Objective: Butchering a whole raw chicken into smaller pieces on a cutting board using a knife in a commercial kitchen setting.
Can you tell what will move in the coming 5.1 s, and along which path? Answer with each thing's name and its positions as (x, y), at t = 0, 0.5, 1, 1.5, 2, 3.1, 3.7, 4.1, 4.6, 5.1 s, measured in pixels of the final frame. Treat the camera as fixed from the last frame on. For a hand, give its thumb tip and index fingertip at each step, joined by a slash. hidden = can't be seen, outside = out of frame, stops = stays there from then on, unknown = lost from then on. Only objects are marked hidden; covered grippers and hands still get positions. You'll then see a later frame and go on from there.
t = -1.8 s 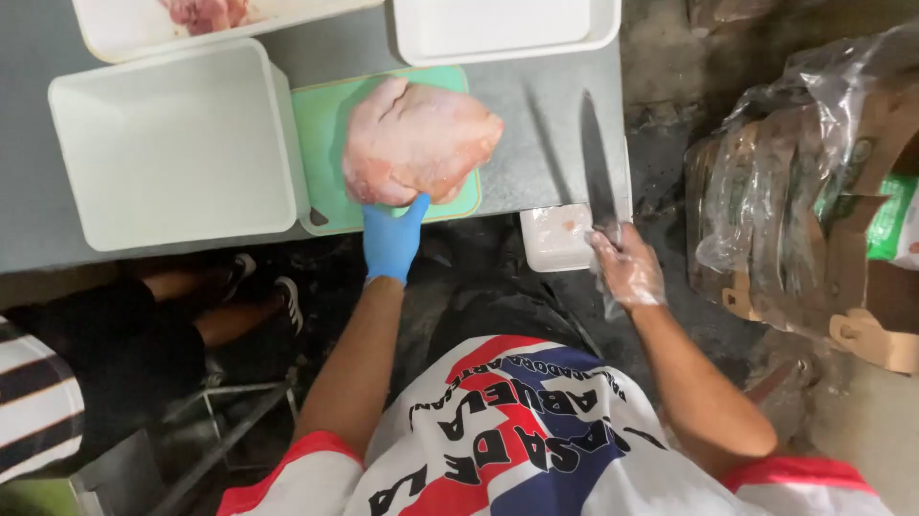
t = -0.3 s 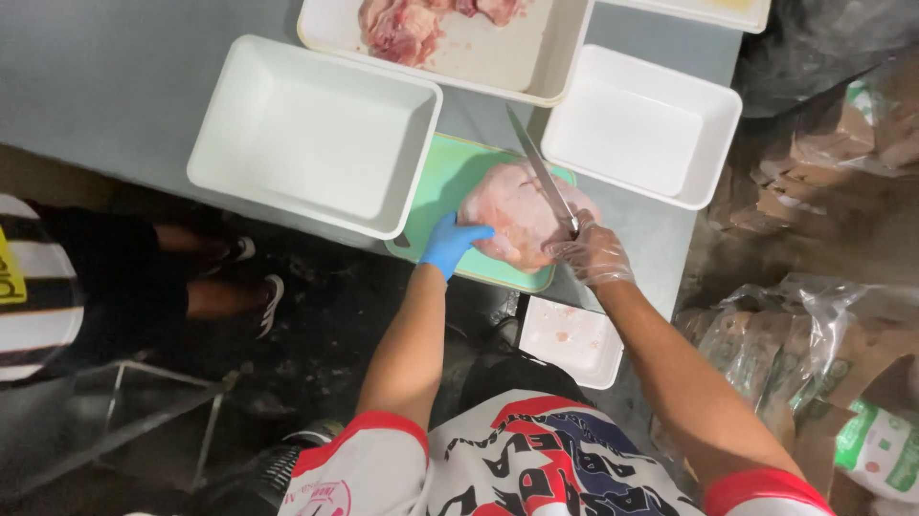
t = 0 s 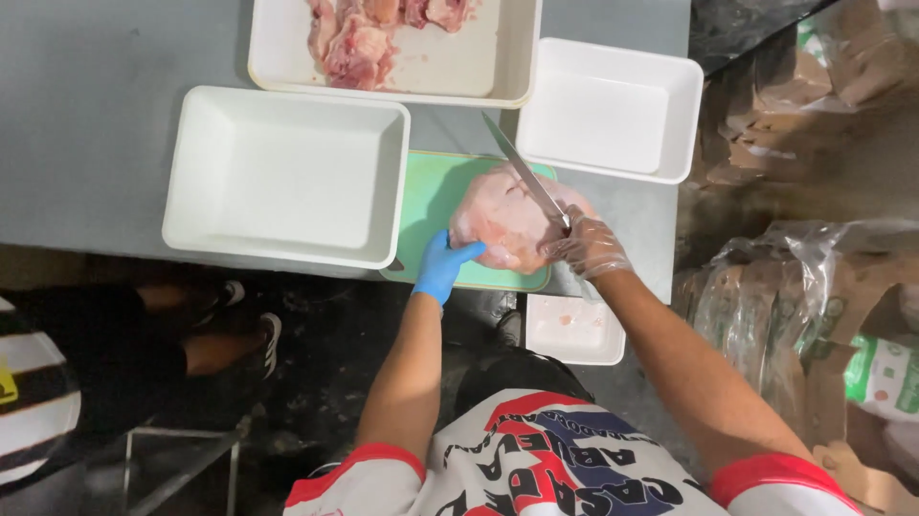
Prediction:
long butcher knife: (533, 181) (529, 181) (529, 184) (533, 175) (538, 163) (519, 189) (527, 178) (521, 177) (512, 180) (530, 189)
left hand: (491, 245)/(471, 236) (484, 254)/(471, 232) (481, 245)/(466, 219) (505, 251)/(466, 234) (511, 231)/(483, 233) (499, 239)/(449, 203) (504, 232)/(451, 195) (494, 237)/(447, 191) (490, 225)/(448, 190) (519, 243)/(472, 218)
right hand: (537, 249)/(558, 219) (531, 252)/(553, 225) (532, 247)/(550, 226) (529, 242)/(549, 216) (527, 238)/(557, 208) (529, 252)/(540, 222) (527, 245)/(545, 220) (510, 236)/(538, 228) (509, 245)/(530, 236) (547, 248)/(559, 223)

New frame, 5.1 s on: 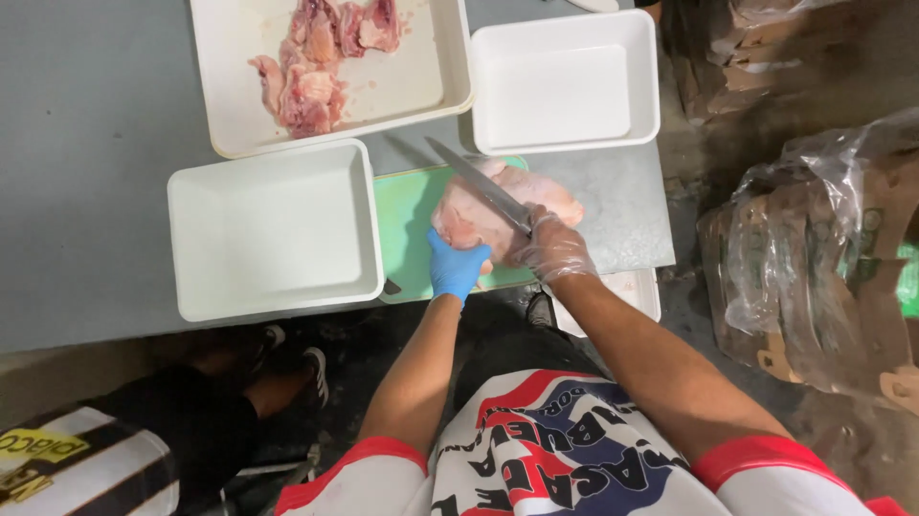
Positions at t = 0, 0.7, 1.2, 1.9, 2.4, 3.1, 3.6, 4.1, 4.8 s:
long butcher knife: (490, 192) (473, 188) (499, 185) (496, 185) (534, 171) (523, 184) (507, 192) (514, 186) (528, 183)
empty deep white plastic tub: (274, 231) (274, 231) (274, 231) (274, 231) (274, 231) (274, 231) (265, 245) (194, 229) (115, 204)
left hand: (494, 245)/(447, 230) (443, 214)/(433, 223) (443, 227)/(443, 231) (455, 237)/(450, 234) (451, 232)/(449, 236) (461, 240)/(429, 226) (364, 256)/(356, 259) (279, 257)/(275, 259) (213, 220)/(208, 216)
right hand: (519, 245)/(528, 217) (509, 243)/(515, 212) (526, 244)/(539, 198) (519, 236)/(531, 193) (548, 230)/(570, 215) (532, 239)/(550, 232) (526, 244)/(537, 236) (524, 247)/(539, 239) (527, 246)/(546, 237)

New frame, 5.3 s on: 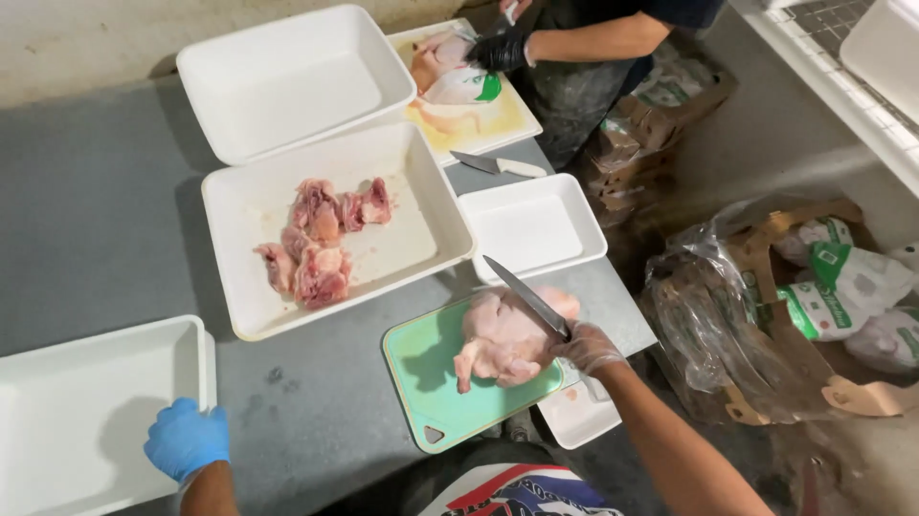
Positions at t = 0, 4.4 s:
whole raw chicken: (514, 335) (534, 333)
empty deep white plastic tub: (95, 423) (210, 419)
left hand: (208, 412)/(196, 417) outside
right hand: (551, 352)/(554, 342) (686, 394)/(694, 390)

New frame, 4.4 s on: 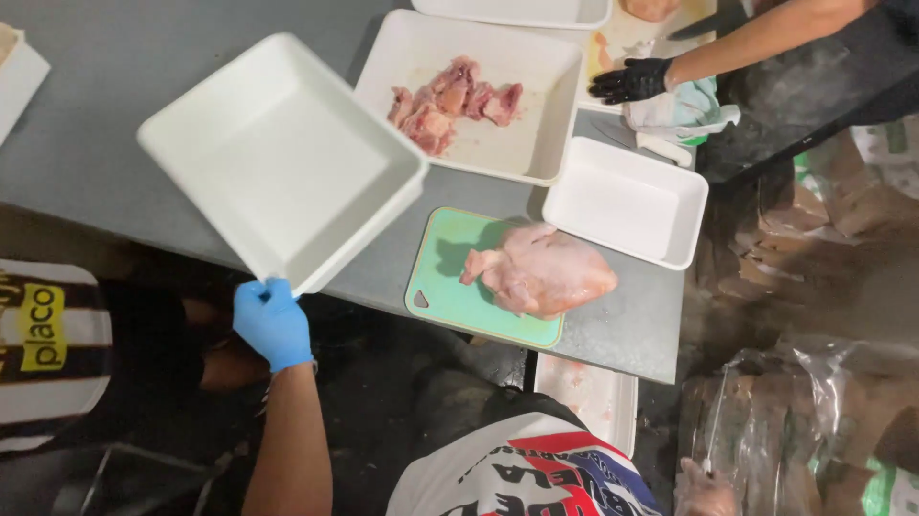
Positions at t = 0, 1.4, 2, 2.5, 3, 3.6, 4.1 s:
whole raw chicken: (546, 272) (540, 274) (557, 267) (537, 255) (557, 262) (543, 253) (540, 254)
long butcher knife: hidden (549, 274) (575, 265) (557, 252) (547, 245) (537, 241) (528, 237)
empty deep white plastic tub: (284, 162) (294, 189) stops
left hand: (272, 281)/(278, 293) (506, 290)/(478, 268) (521, 287)/(498, 264) (509, 293)/(490, 269) (528, 297)/(502, 281) (534, 303)/(494, 268) (521, 308)/(489, 272)
right hand: (662, 455)/(675, 462) (569, 319)/(577, 309) (566, 310)/(587, 295) (547, 297)/(577, 282) (546, 301)/(564, 284) (543, 289)/(562, 272) (543, 287)/(555, 272)

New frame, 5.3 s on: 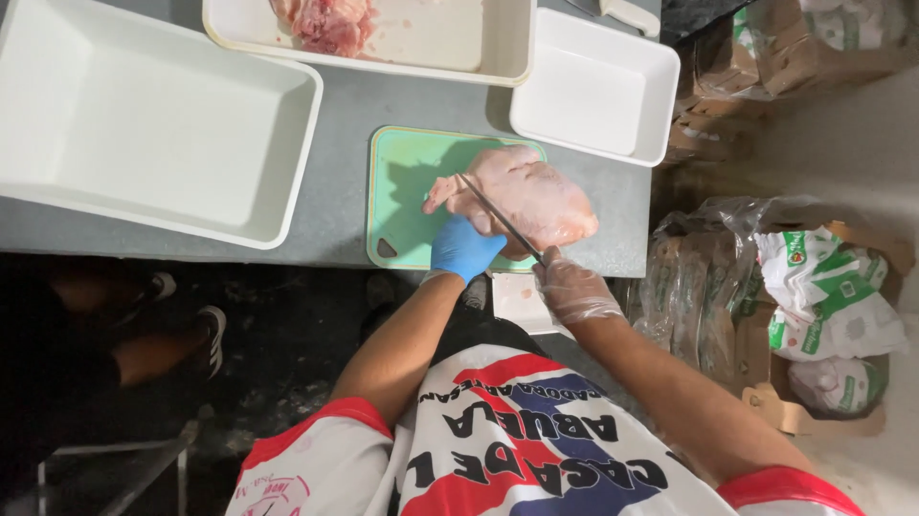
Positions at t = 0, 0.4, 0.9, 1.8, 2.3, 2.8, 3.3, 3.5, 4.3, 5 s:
long butcher knife: (505, 222) (522, 243) (537, 217) (510, 220) (522, 236) (514, 234) (514, 242) (507, 238) (504, 248) (484, 240)
raw chicken wing: hidden hidden hidden (473, 225) (471, 237) (469, 240) (472, 244) (472, 243) (453, 225) (428, 221)
left hand: (513, 240)/(484, 229) (496, 241)/(479, 235) (488, 225)/(473, 220) (488, 235)/(478, 233) (486, 242)/(479, 230) (481, 246)/(477, 234) (481, 249)/(476, 235) (480, 251)/(475, 232) (456, 234)/(443, 224) (432, 219)/(414, 222)
right hand: (539, 271)/(553, 268) (560, 281)/(561, 288) (554, 270)/(571, 266) (543, 264)/(557, 263) (554, 273)/(569, 265) (545, 271)/(562, 265) (545, 272)/(560, 269) (554, 279)/(553, 273) (535, 267)/(536, 283) (480, 269)/(485, 282)

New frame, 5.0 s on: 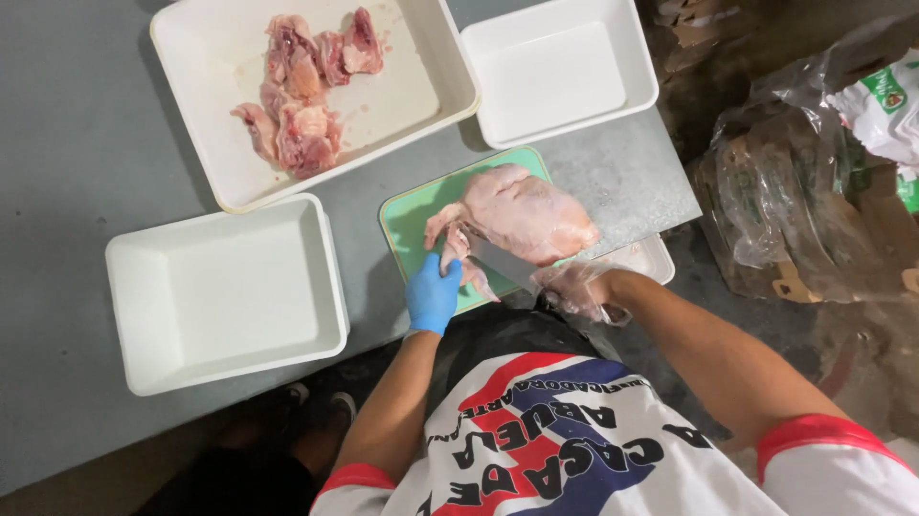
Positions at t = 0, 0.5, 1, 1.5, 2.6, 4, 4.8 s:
whole raw chicken: (524, 216) (524, 216) (532, 223) (484, 213) (473, 198) (458, 208) (463, 201)
long butcher knife: (507, 264) (488, 290) (584, 296) (551, 244) (423, 145) (404, 167) (502, 266)
raw chicken wing: (461, 259) (371, 186) (311, 86) stops
left hand: (456, 264)/(444, 272) (358, 174)/(342, 175) (532, 180)/(538, 177) (455, 240)/(441, 232) (445, 243)/(444, 200) (491, 261)/(481, 267) (467, 261)/(463, 267)
right hand: (514, 293)/(527, 300) (525, 318)/(533, 323) (597, 348)/(619, 338) (578, 292)/(591, 284) (461, 186)/(472, 170) (447, 205)/(463, 187) (548, 300)/(564, 291)

